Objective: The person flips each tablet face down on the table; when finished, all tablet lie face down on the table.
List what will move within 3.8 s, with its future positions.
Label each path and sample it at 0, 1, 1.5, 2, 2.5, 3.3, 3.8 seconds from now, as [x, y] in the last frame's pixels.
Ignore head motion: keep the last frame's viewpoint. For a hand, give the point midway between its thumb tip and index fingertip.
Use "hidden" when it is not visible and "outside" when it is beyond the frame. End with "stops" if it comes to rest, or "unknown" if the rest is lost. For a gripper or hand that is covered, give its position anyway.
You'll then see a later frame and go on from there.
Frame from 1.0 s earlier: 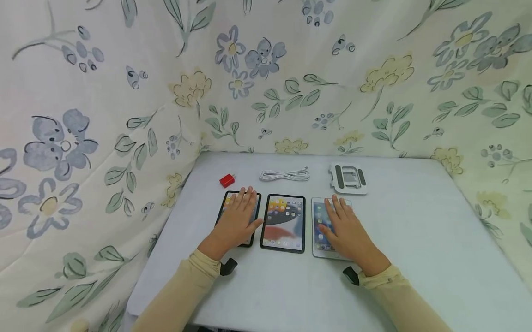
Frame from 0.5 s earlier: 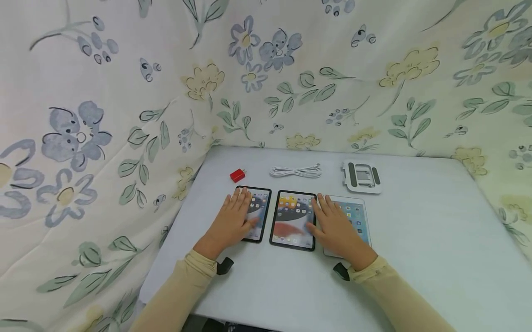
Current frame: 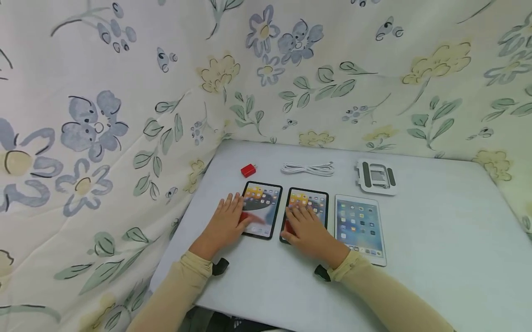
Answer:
gray tablet with black bezel: [258, 209] [258, 209] [269, 202] [253, 201] [249, 205] [254, 209] [255, 210]
left hand: [246, 209] [243, 216] [264, 211] [244, 200] [228, 204] [233, 213] [238, 210]
right hand: [284, 222] [267, 221] [270, 211] [252, 228] [258, 240] [263, 239] [269, 232]

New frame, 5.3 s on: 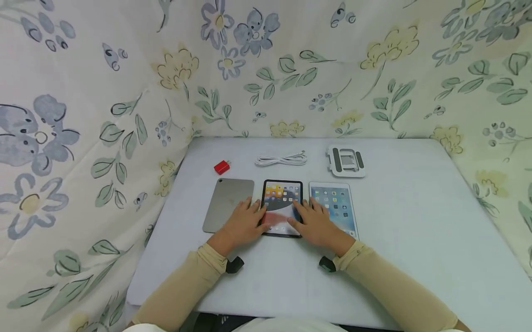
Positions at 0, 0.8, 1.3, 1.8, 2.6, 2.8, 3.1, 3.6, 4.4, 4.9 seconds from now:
gray tablet with black bezel: [282, 207] [281, 208] [281, 201] [276, 202] [262, 203] [264, 204] [270, 206] [274, 209] stops
left hand: [266, 216] [267, 216] [275, 210] [274, 199] [247, 200] [246, 202] [251, 207] [256, 215] [269, 203] [282, 208]
right hand: [290, 210] [288, 209] [287, 204] [276, 208] [272, 226] [276, 226] [284, 225] [287, 226] [327, 207] [334, 214]

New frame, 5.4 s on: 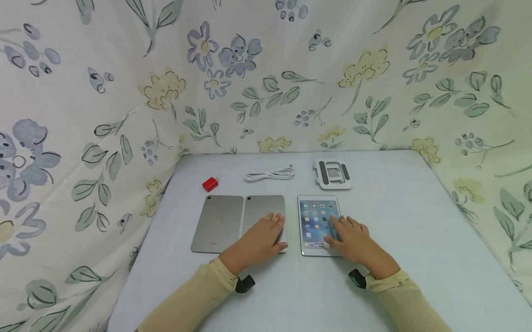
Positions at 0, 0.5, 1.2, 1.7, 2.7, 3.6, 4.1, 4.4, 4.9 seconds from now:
gold tablet with white bezel: [321, 225] [321, 225] [321, 225] [321, 225] [320, 221] [310, 217] [303, 215] [300, 215] [293, 214]
left hand: [285, 233] [297, 239] [301, 241] [301, 241] [303, 239] [308, 234] [306, 227] [302, 225] [291, 222]
right hand: [327, 229] [329, 231] [331, 224] [331, 222] [332, 222] [316, 218] [303, 221] [297, 223] [292, 225]

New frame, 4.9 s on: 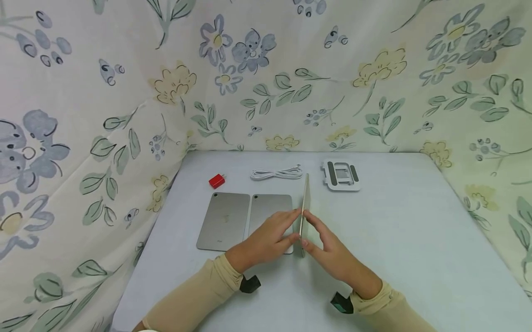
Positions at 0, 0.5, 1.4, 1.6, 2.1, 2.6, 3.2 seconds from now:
gold tablet with white bezel: [304, 216] [300, 213] [296, 214] [297, 215] [305, 219] [316, 222] [323, 225]
left hand: [302, 223] [291, 223] [281, 226] [281, 226] [287, 231] [297, 237] [303, 244]
right hand: [302, 226] [299, 232] [301, 236] [302, 237] [313, 237] [325, 239] [332, 241]

